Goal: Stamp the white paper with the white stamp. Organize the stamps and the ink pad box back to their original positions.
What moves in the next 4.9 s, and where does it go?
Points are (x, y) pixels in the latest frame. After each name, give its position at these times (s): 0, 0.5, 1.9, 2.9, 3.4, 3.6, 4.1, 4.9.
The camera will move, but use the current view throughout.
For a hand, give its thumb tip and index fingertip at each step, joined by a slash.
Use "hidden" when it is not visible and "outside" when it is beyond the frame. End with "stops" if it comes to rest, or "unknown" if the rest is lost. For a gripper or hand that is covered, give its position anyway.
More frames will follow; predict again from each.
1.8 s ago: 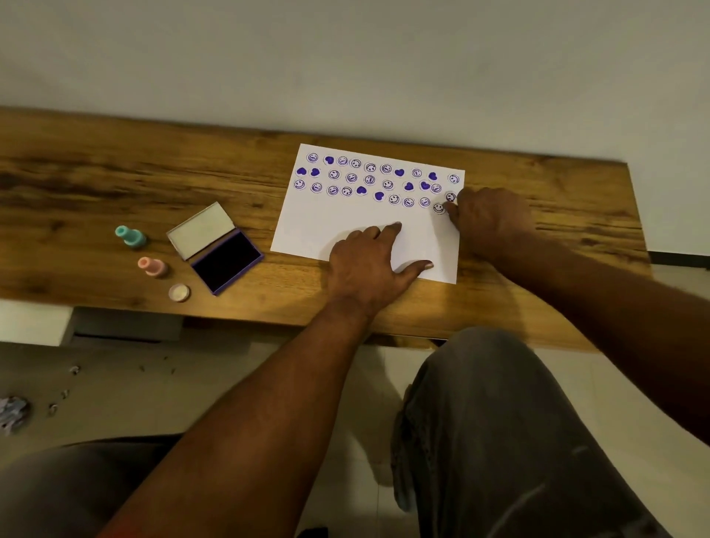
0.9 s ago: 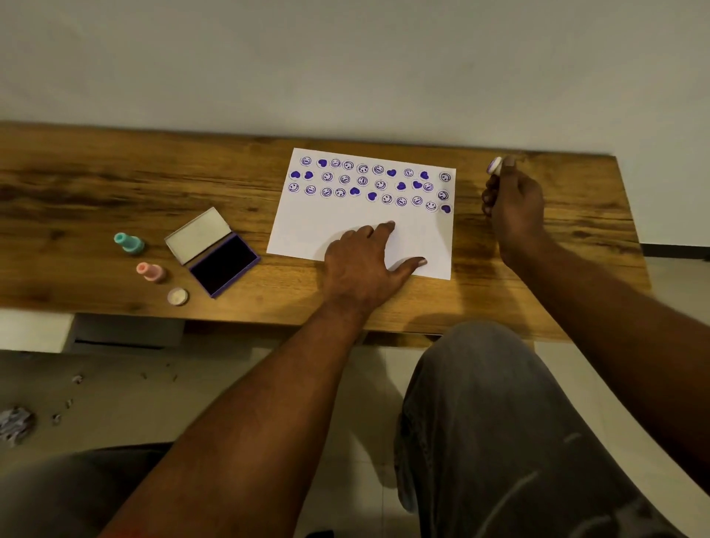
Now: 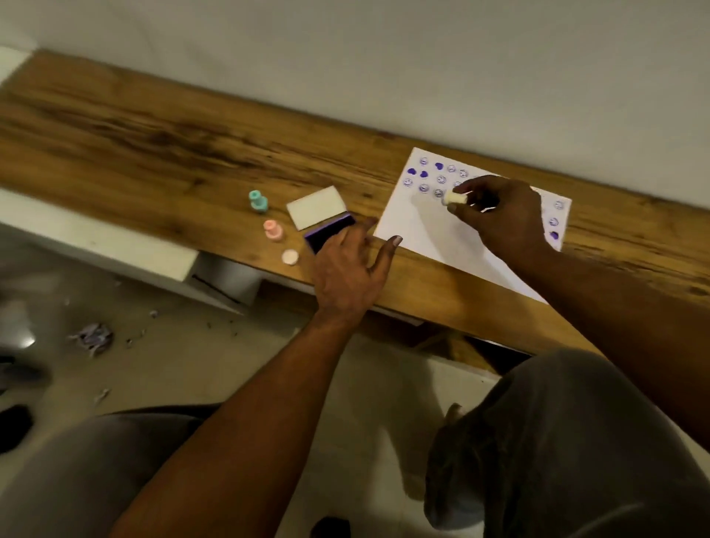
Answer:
white stamp: (455, 199) (294, 208) (283, 256) (283, 255) (283, 255) (283, 255) (286, 253) (276, 248)
purple ink pad box with white lid: (324, 221) (324, 221) (324, 221) (335, 227) (334, 237) (339, 237) stops
left hand: (394, 235)/(369, 220) (281, 233)/(262, 227) (293, 259)/(270, 255) (332, 247)/(229, 249) (332, 252)/(234, 249) (333, 259)/(239, 251) (340, 272)/(292, 251) (335, 273)/(297, 253)
right hand: (448, 205)/(456, 190) (291, 212)/(298, 196) (276, 244)/(293, 226) (308, 209)/(306, 195) (329, 256)/(325, 234) (334, 259)/(319, 223) (326, 268)/(324, 223) (320, 270)/(320, 228)

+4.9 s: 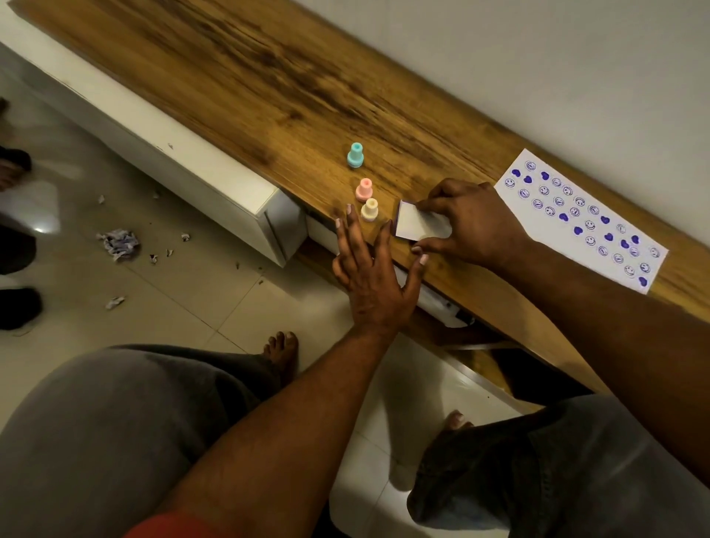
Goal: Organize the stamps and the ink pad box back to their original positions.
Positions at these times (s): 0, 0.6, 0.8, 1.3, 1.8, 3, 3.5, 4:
purple ink pad box with white lid: (422, 222) (432, 225) (433, 228) (426, 224) (420, 221) (411, 226) (413, 213) (467, 135)
left hand: (421, 253)/(384, 221) (420, 250)/(387, 226) (420, 253)/(391, 231) (421, 266)/(393, 236) (416, 265)/(388, 235) (413, 251)/(378, 220) (413, 248)/(371, 217) (393, 228)/(348, 199)
right hand: (410, 245)/(417, 202) (423, 223)/(472, 186) (412, 239)/(468, 211) (404, 233)/(456, 203) (398, 230)/(447, 200) (400, 255)/(422, 194) (397, 243)/(420, 185) (447, 160)/(483, 117)

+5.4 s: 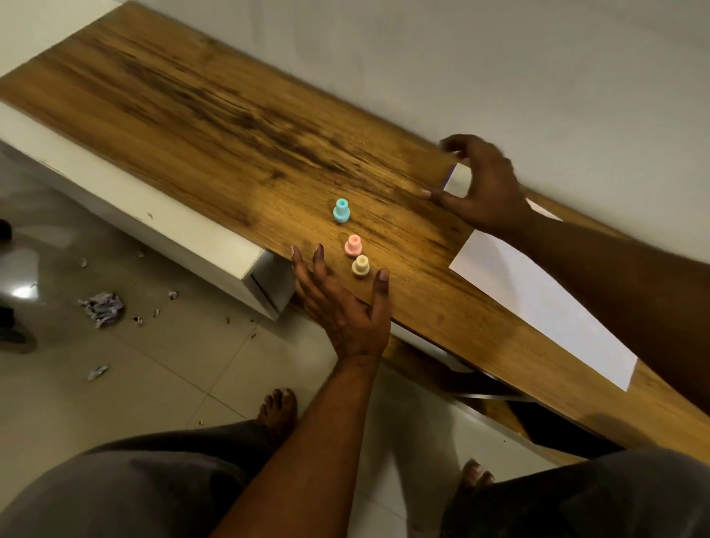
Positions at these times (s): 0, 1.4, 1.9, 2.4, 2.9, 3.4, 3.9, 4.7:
white stamp: (361, 266) (361, 266) (361, 266) (385, 253) (396, 215) (398, 213) (401, 212) (427, 187)
pink stamp: (353, 245) (353, 245) (353, 245) (409, 175) (433, 171) stops
teal stamp: (342, 211) (445, 151) stops
left hand: (381, 266)/(322, 246) (385, 267)/(327, 251) (378, 274)/(338, 256) (393, 260)/(380, 254) (403, 220)/(391, 215) (405, 217)/(389, 211) (405, 219)/(392, 210) (409, 221)/(378, 198)
right hand: (424, 191)/(444, 147) (434, 161)/(451, 131) (362, 244)/(337, 228) (403, 180)/(407, 165) (429, 179)/(431, 157) (419, 168)/(427, 151) (405, 210)/(405, 200) (430, 176)/(436, 155)

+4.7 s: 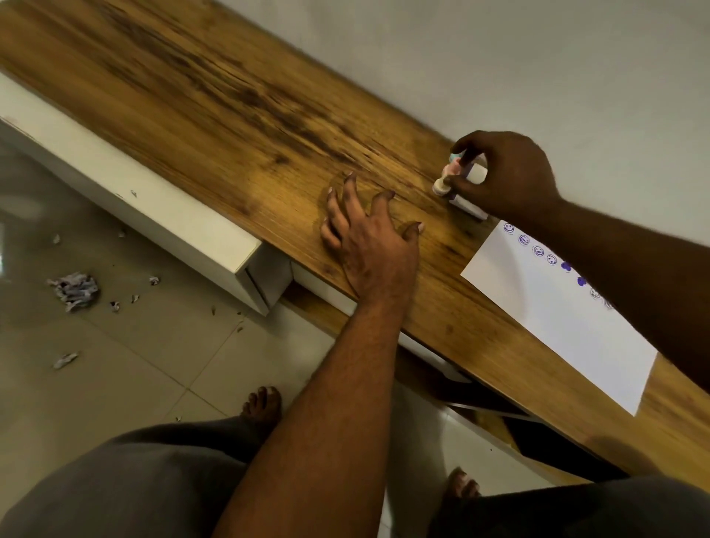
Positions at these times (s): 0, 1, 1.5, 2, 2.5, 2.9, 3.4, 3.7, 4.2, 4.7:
white paper with purple prints: (565, 297) (565, 297) (565, 297) (565, 297) (565, 297) (571, 296) (575, 297) stops
left hand: (422, 221)/(389, 194) (420, 222)/(386, 193) (420, 222)/(385, 193) (420, 221)/(385, 191) (453, 239)/(434, 210) (488, 307)/(472, 263) (483, 308)/(471, 274) stops
right hand: (448, 174)/(456, 151) (464, 175)/(456, 168) (473, 184)/(489, 141) (465, 211)/(490, 147) (576, 240)/(590, 210) (671, 329)/(675, 319) (682, 328)/(680, 314) (678, 326)/(684, 308) (670, 324)/(682, 305) (667, 323)/(682, 304)

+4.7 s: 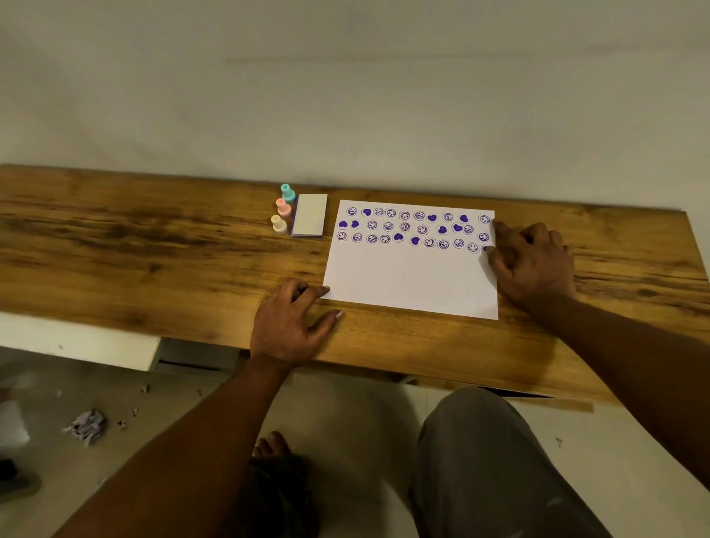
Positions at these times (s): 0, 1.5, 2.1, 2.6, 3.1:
left hand: (334, 312)/(322, 289) (338, 260)/(307, 228) (338, 259)/(304, 222) (340, 265)/(330, 244) (340, 265)/(329, 247)

